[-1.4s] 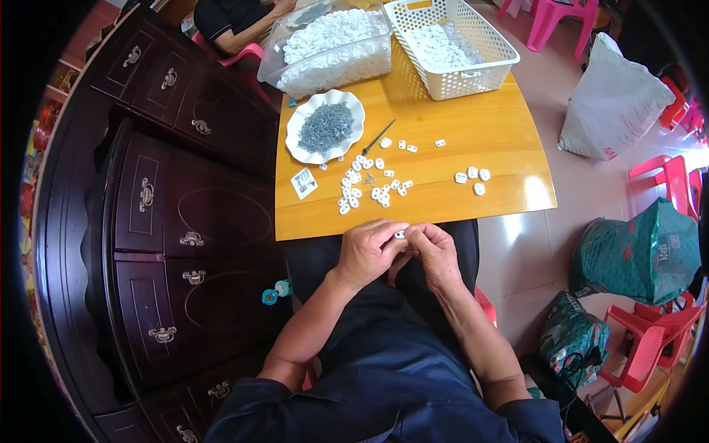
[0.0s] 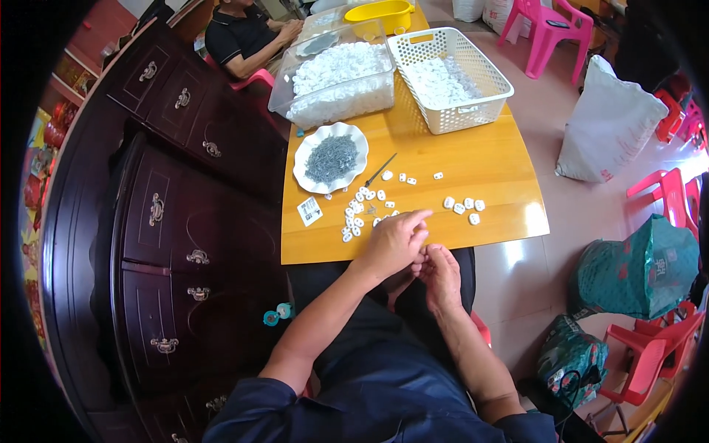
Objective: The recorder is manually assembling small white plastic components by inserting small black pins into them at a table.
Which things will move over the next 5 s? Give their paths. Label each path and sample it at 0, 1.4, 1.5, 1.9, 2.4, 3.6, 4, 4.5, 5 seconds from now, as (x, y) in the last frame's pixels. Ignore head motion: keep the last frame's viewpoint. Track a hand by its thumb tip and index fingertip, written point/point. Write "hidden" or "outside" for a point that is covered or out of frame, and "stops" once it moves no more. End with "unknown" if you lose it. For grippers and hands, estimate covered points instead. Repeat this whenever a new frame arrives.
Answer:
small white plastic base: hidden (389, 236) (389, 236) (389, 236) hidden hidden hidden hidden (399, 260)
left hand: (422, 229)/(425, 220) (372, 216)/(371, 211) (369, 215)/(369, 211) (380, 239)/(386, 233) (381, 251)/(393, 239) (380, 253)/(389, 243) (368, 248)/(366, 245) (377, 255)/(378, 252) (389, 260)/(388, 247)
right hand: (432, 245)/(423, 250) (420, 248)/(412, 255) (420, 248)/(412, 255) (416, 249)/(409, 256) (417, 249)/(410, 257) (403, 241)/(400, 231) (392, 244)/(395, 239) (400, 255)/(400, 253) (404, 260)/(401, 257)

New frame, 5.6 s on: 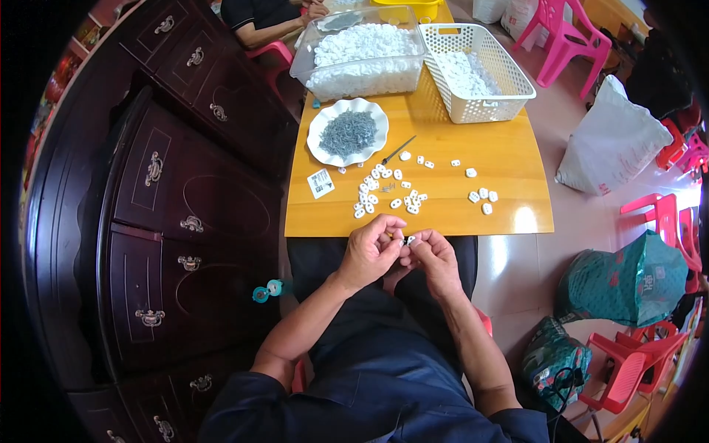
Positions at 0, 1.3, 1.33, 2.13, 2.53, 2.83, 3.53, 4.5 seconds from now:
small white plastic base: (410, 239) (406, 242) (406, 241) (421, 234) (421, 232) (422, 232) (427, 232) (416, 238)
white two-hole plastic cover: (395, 203) (395, 203) (395, 203) (395, 203) (397, 201) (394, 206) (407, 242) (406, 231)
left hand: (398, 239)/(401, 227) (399, 241)/(403, 230) (399, 240)/(403, 230) (387, 220)/(391, 202) (396, 206)/(396, 192) (393, 211)/(392, 202) (407, 235)/(408, 239) (403, 237)/(409, 223)
right hand: (416, 239)/(410, 241) (409, 244)/(407, 244) (409, 244)/(408, 244) (421, 236)/(418, 231) (424, 233)/(418, 228) (425, 233)/(419, 229) (430, 232)/(426, 228) (419, 239)/(415, 235)

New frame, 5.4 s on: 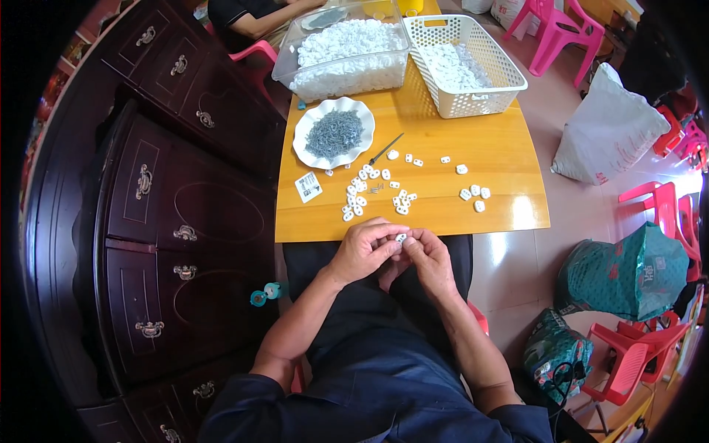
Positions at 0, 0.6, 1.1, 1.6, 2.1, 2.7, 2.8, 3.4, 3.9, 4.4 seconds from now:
small white plastic base: (402, 238) (407, 237) (408, 241) (408, 241) (408, 239) (412, 235) (411, 235) (413, 228) (470, 207) (470, 207)
white two-hole plastic cover: (400, 237) (406, 237) (407, 241) (407, 241) (407, 239) (411, 235) (411, 235) (413, 228) (470, 207) (470, 207)
left hand: (397, 245)/(406, 231) (410, 243)/(410, 226) (410, 246)/(413, 227) (411, 244)/(413, 228) (410, 242)/(413, 229) (410, 241)/(413, 225) (411, 240)/(413, 224) (414, 231)/(415, 220) (402, 204)/(403, 195) (415, 196)/(411, 194)
right hand: (408, 238)/(401, 237) (417, 234)/(408, 237) (418, 231)/(404, 238) (416, 233)/(406, 237) (417, 233)/(406, 238) (420, 230)/(409, 236) (421, 229)/(409, 235) (449, 223)/(445, 224) (441, 222)/(438, 225) (434, 223)/(430, 227)

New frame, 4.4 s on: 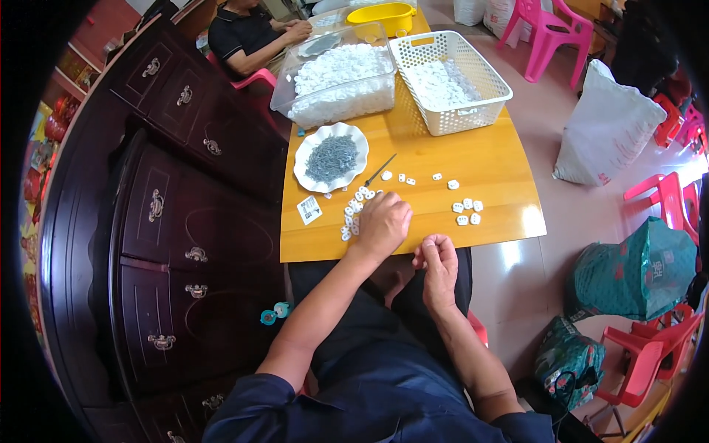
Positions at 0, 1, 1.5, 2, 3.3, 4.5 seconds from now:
left hand: (410, 213)/(406, 211) (371, 216)/(370, 214) (381, 206)/(378, 206) (375, 204)/(372, 202) (402, 250)/(402, 247) (404, 253)/(403, 248)
right hand: (428, 238)/(425, 242) (416, 246)/(413, 241) (416, 246)/(412, 242) (414, 245)/(410, 243) (410, 248)/(404, 252) (413, 245)/(406, 252)

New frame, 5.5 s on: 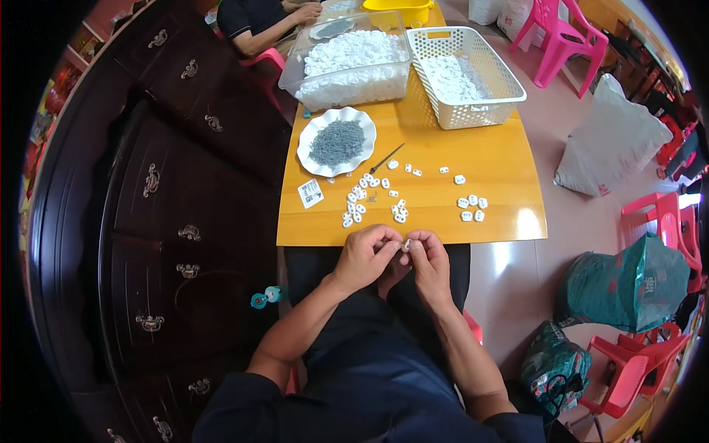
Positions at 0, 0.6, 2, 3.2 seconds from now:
small white plastic base: (407, 245) (404, 246) (417, 237) (421, 237)
left hand: (396, 241)/(396, 238) (397, 241)/(398, 238) (386, 225)/(385, 222) (402, 225)/(398, 220)
right hand: (413, 241)/(407, 239) (408, 246)/(410, 237) (423, 236)/(428, 234) (428, 235)/(430, 230)

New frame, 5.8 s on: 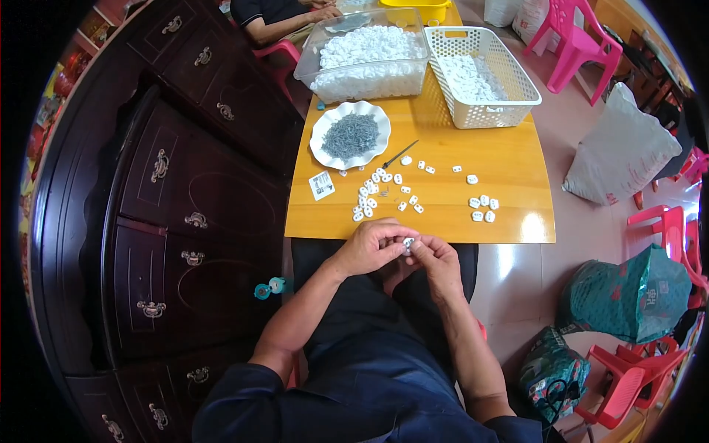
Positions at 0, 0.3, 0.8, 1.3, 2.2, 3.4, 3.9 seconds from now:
small white plastic base: (408, 247) (413, 243) (412, 242) (413, 241) (414, 238) (467, 207) (469, 207)
white two-hole plastic cover: (408, 243) (413, 242) (412, 242) (413, 241) (414, 238) (467, 207) (469, 207)
left hand: (406, 248)/(416, 236) (414, 253)/(419, 233) (413, 250)/(416, 234) (414, 248)/(417, 234) (416, 242)/(418, 231) (465, 203)/(467, 191) (436, 169)/(437, 159)
right hand: (415, 243)/(410, 240) (418, 240)/(410, 242) (421, 240)/(411, 242) (423, 239)/(413, 241) (423, 237)/(414, 239) (439, 242)/(433, 253) (435, 242)/(430, 253)

